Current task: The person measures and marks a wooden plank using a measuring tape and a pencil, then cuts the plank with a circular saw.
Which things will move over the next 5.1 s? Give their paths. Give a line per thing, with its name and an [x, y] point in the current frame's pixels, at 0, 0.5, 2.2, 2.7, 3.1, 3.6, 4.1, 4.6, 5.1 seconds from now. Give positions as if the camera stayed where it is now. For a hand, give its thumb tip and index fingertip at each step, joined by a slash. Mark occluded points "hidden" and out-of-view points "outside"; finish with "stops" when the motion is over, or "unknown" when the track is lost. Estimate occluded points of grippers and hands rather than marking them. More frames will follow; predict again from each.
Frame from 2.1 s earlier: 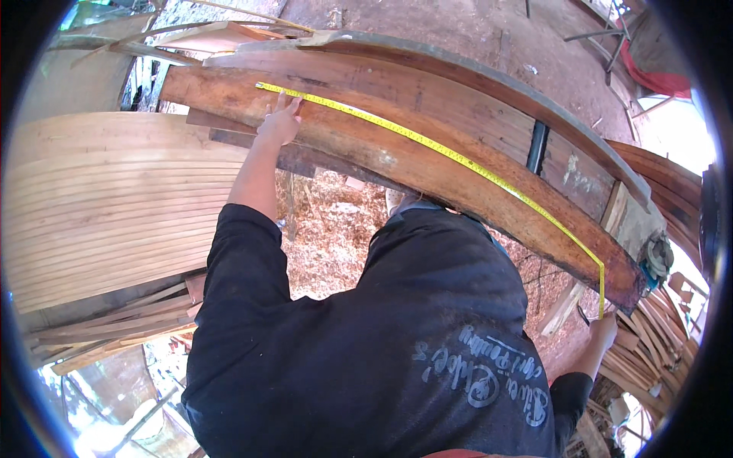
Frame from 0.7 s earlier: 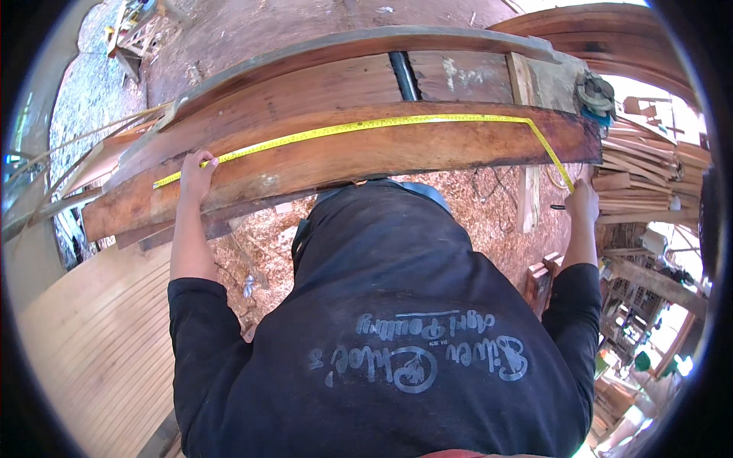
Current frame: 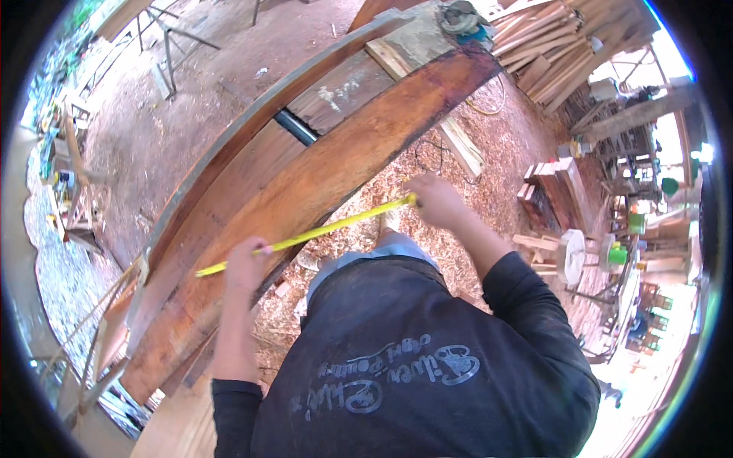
yellow and black tape measure: [326, 229] hidden [327, 82] [344, 80] stops
teal circular saw: [464, 24] [464, 24] [464, 24] [464, 24] [464, 24] [455, 25] [506, 51] [549, 181] [525, 115]
left hand: [268, 248]/[262, 246] [360, 247]/[355, 239] [331, 85]/[314, 76] [368, 80]/[354, 86] [374, 78]/[360, 88] [376, 80]/[365, 92] [374, 80]/[361, 90] [374, 73]/[356, 84] [377, 73]/[360, 82]
right hand: [421, 196]/[408, 185] [461, 257]/[464, 248] unknown

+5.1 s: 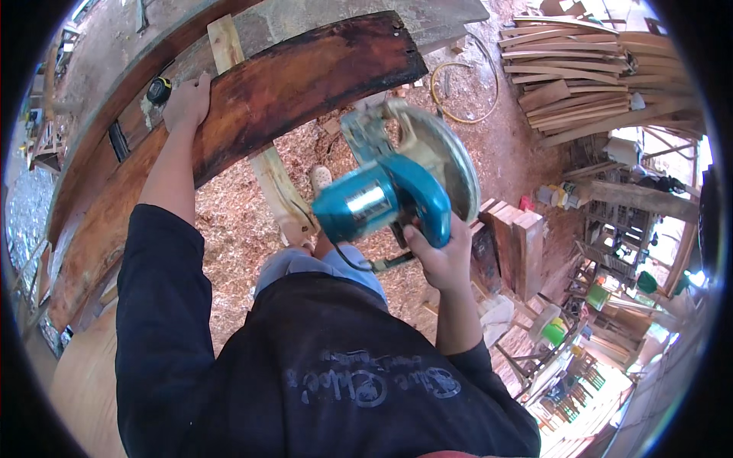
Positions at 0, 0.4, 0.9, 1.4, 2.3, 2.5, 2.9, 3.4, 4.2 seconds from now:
teal circular saw: [395, 185] [374, 146] [375, 143] [378, 141] [375, 132] stops
left hand: [206, 70]/[199, 78] [208, 72]/[204, 80] [209, 72]/[205, 81] [211, 73]/[207, 81] [212, 76]/[211, 81] stops
right hand: [408, 227]/[417, 222] [380, 173]/[387, 160] [381, 169]/[388, 156] [383, 170]/[389, 158] [381, 160]/[386, 150] stops

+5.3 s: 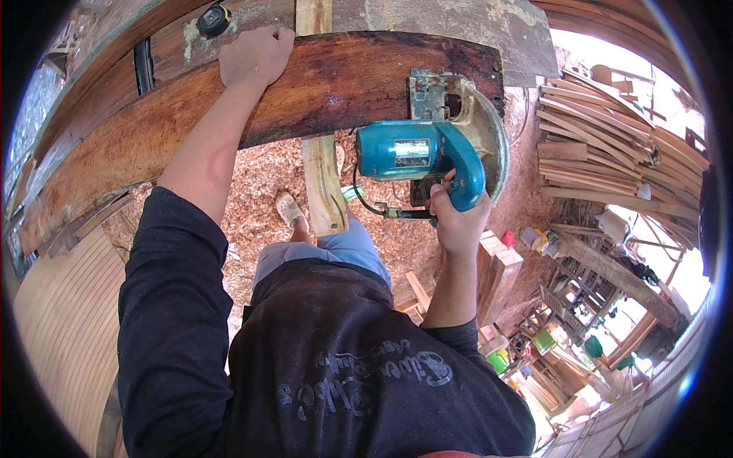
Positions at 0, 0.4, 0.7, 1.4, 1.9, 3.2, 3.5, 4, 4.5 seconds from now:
right hand: [436, 183]/[444, 176] [436, 182]/[445, 174] [437, 182]/[447, 171] [438, 179]/[449, 167] [438, 178]/[447, 167] [438, 175]/[449, 163] stops

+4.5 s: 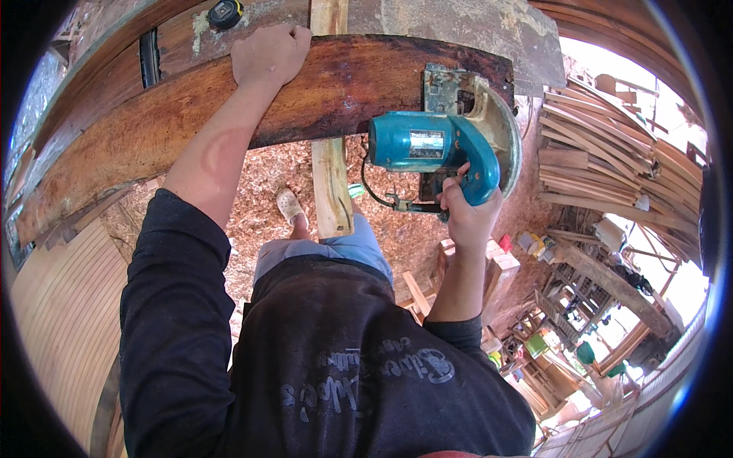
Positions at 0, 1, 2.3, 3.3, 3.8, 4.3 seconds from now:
teal circular saw: [447, 137] hidden [446, 130] [447, 125] stops

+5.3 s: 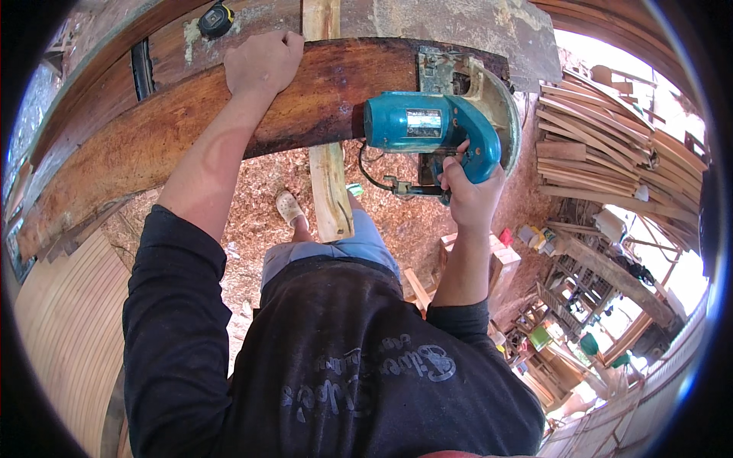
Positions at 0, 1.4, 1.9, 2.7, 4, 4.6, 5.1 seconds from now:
teal circular saw: [443, 119] [442, 115] [444, 113] [444, 109] [445, 105] stops
right hand: [449, 156]/[458, 143] [446, 150]/[457, 138] [449, 147]/[458, 136] [449, 144]/[459, 132] [452, 137]/[461, 127] stops

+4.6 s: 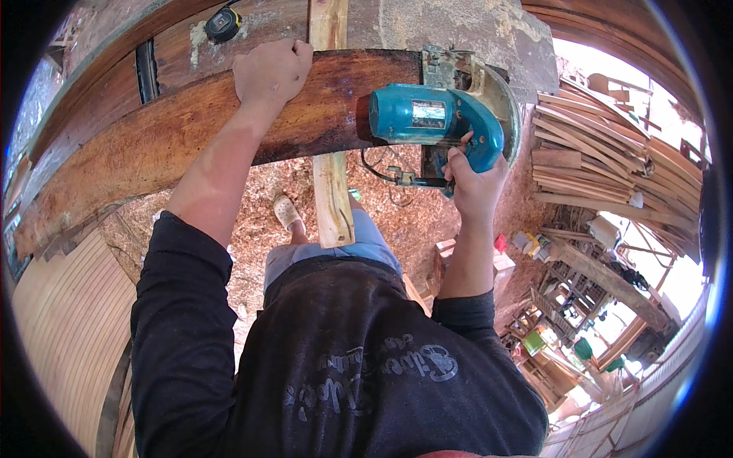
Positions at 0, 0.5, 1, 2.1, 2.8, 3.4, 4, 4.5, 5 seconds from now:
teal circular saw: [447, 114] [447, 112] [447, 107] [448, 107] [449, 97] [449, 93] [449, 89] [448, 104] [444, 152]
right hand: [453, 146]/[463, 136] [455, 144]/[463, 134] [455, 139]/[464, 129] [455, 136]/[463, 125] [456, 126]/[464, 117] [457, 122]/[465, 111] [458, 116]/[464, 106] [455, 137]/[461, 126] [445, 192]/[450, 181]

